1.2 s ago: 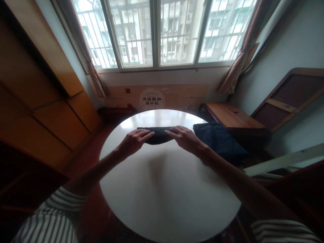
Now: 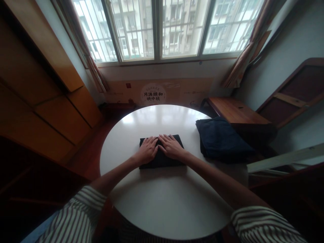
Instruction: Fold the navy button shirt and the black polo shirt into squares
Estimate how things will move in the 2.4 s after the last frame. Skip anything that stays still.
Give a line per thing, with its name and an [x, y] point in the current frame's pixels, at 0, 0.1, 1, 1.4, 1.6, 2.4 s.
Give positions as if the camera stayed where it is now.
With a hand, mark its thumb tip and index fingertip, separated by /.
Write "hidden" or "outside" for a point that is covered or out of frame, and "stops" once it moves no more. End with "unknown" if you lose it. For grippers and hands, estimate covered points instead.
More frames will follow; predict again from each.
black polo shirt: [163, 153] [163, 153] [171, 156] [221, 134] [225, 139] [215, 139]
left hand: [157, 148]/[159, 142] [156, 152]/[156, 142] [154, 147]/[151, 138] [211, 107]/[210, 104] [224, 109]/[223, 105] [231, 164]/[237, 151]
right hand: [159, 146]/[158, 138] [163, 143]/[164, 136] [188, 149]/[187, 142] [240, 137]/[247, 133] [241, 141]/[248, 138] [196, 125]/[196, 119]

